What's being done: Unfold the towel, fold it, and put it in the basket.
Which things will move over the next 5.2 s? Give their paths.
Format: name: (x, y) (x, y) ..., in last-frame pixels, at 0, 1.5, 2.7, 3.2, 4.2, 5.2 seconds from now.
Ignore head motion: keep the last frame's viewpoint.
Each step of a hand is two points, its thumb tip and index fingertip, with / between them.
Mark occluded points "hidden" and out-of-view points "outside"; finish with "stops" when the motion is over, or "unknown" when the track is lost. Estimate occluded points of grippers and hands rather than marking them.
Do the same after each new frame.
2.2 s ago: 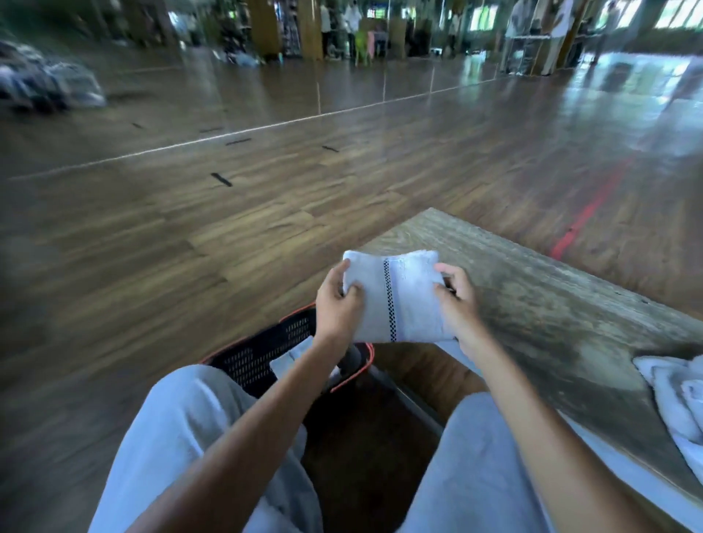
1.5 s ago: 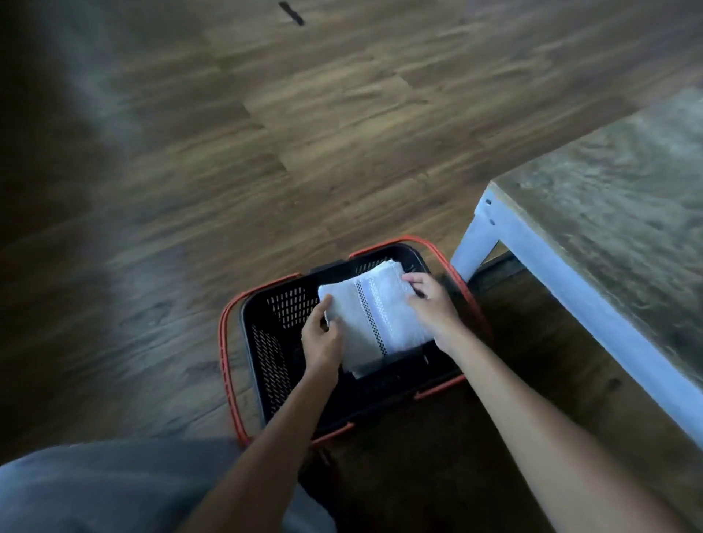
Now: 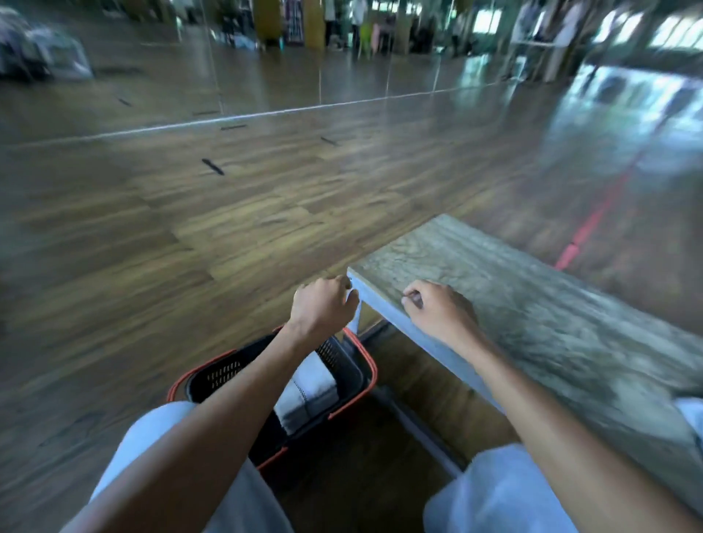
white towel with checkered stripe: (692, 418) outside outside outside outside (661, 366)
left hand: (350, 287)/(346, 288) outside outside outside outside (632, 230)/(641, 233)
right hand: (405, 295)/(405, 295) outside unknown

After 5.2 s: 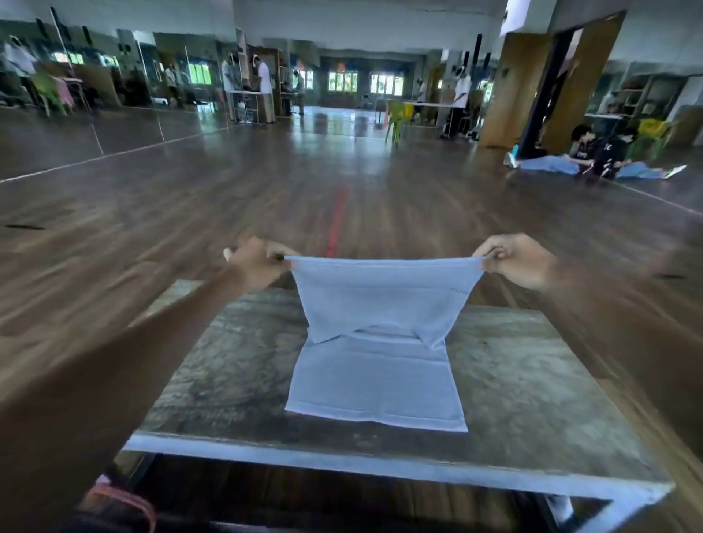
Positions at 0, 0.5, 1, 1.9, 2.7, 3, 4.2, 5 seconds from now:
white towel with checkered stripe: (379, 339) (375, 372) (375, 371) (372, 404) (380, 422) (403, 311) (417, 280) (415, 322)
left hand: (294, 258)/(303, 257) (291, 406)/(298, 400) (292, 385)/(298, 379) (283, 449)/(282, 444) (268, 283)/(272, 283) (275, 182)/(282, 188) (281, 125)/(283, 127) (290, 171)/(292, 173)
right hand: (483, 267)/(474, 267) (460, 420)/(451, 417) (463, 405)/(458, 398) (469, 494)/(469, 461) (531, 330)/(530, 335) (569, 225)/(562, 235) (615, 154)/(599, 158) (587, 194)/(575, 197)

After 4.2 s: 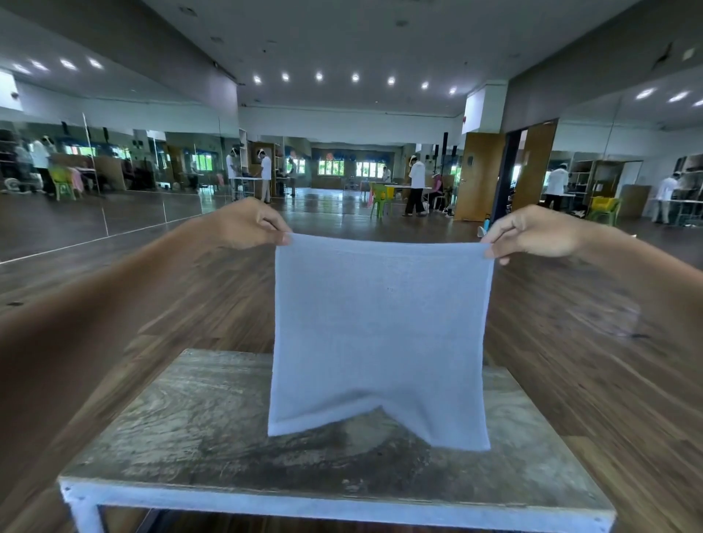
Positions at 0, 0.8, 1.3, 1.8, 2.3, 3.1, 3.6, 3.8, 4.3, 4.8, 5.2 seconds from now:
white towel with checkered stripe: (380, 335) (382, 366) (373, 366) (367, 432) (368, 441) (368, 462) (367, 438) (367, 434) (363, 461) outside (382, 492)
left hand: (294, 243)/(295, 243) (298, 268)/(298, 268) unknown
right hand: (486, 257)/(479, 259) (480, 278)/(475, 280) (463, 345)/(460, 343) (438, 349)/(435, 348) (432, 397)/(429, 393) (455, 496)/(447, 482) (443, 474)/(437, 461) (443, 468)/(437, 456) (434, 516)/(442, 494) outside (499, 479)/(493, 483)

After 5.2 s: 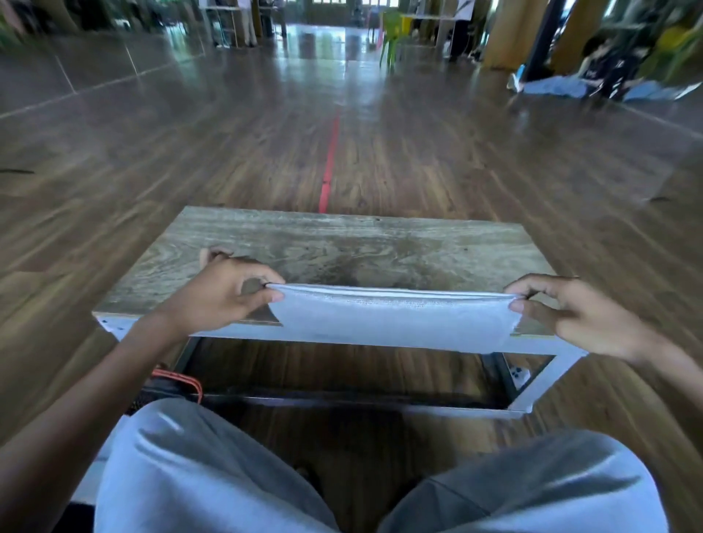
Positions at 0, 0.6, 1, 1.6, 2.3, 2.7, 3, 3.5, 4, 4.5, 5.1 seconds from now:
white towel with checkered stripe: (393, 316) (380, 326) (377, 312) (378, 295) (377, 297) (376, 296) (373, 297) (377, 294) (359, 278) (341, 287) (362, 303)
left hand: (286, 293)/(295, 286) (294, 297)/(295, 293) (309, 271)/(311, 271) (361, 271)/(359, 252) (333, 288)/(323, 267) (434, 309)/(425, 300) (464, 333)/(445, 318) (448, 309)/(439, 311) (343, 264)/(341, 275) (299, 286)/(294, 298) (316, 279)/(317, 285)
right hand: (512, 306)/(505, 309) (473, 299)/(466, 301) (443, 281)/(437, 280) (401, 271)/(402, 259) (419, 286)/(430, 270) (436, 271)/(435, 270) (436, 277)/(434, 274) (446, 273)/(441, 268) (377, 237)/(372, 235) (320, 257)/(322, 259) (368, 275)/(373, 273)

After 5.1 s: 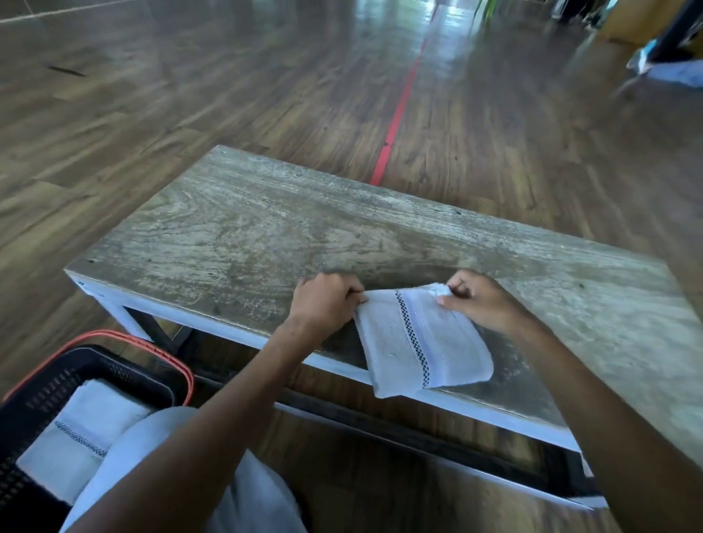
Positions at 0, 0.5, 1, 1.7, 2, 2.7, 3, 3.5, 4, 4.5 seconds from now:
white towel with checkered stripe: (421, 339) (443, 345) (441, 342) (443, 312) (447, 314) (447, 316) (446, 316) (453, 319) (451, 316) (448, 316)
left hand: (363, 290)/(363, 297) (403, 282)/(397, 290) (435, 330)/(430, 297) (375, 311)/(380, 317) (403, 348)/(407, 332) (414, 344)/(404, 354) (412, 346)/(406, 358) (442, 312)/(437, 298) (465, 333)/(465, 300) (463, 329)/(460, 296)
right hand: (437, 300)/(446, 299) (485, 305)/(492, 313) (454, 329)/(468, 302) (419, 297)/(442, 272) (413, 299)/(442, 271) (417, 294)/(442, 271) (418, 293)/(442, 270) (520, 327)/(517, 317) (490, 344)/(493, 345) (485, 346)/(490, 369)

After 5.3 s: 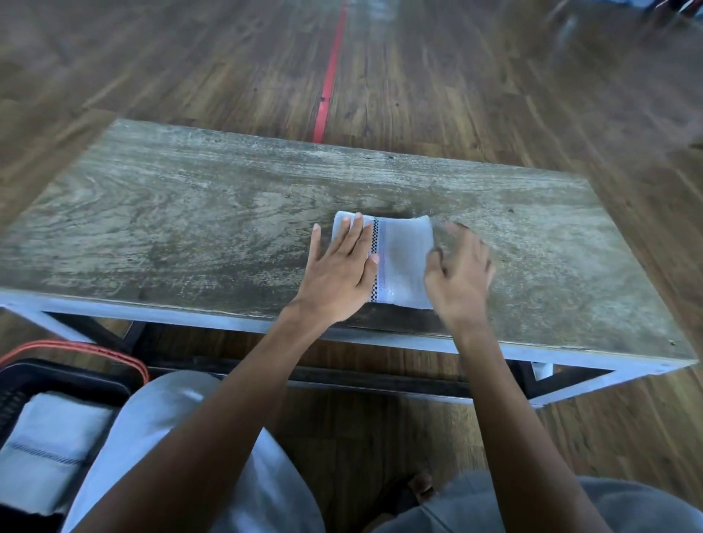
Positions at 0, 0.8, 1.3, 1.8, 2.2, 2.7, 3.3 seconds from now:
white towel with checkered stripe: (384, 260) (384, 260) (395, 265) (369, 249) outside outside (18, 447)
left hand: (372, 253)/(365, 217) (346, 250)/(329, 219) (356, 253)/(345, 228) (300, 237)/(289, 201) outside outside outside
right hand: (436, 246)/(447, 221) (420, 251)/(427, 255) (429, 250)/(438, 252) (439, 209)/(424, 175) (63, 205)/(22, 163) outside (38, 402)/(4, 400)

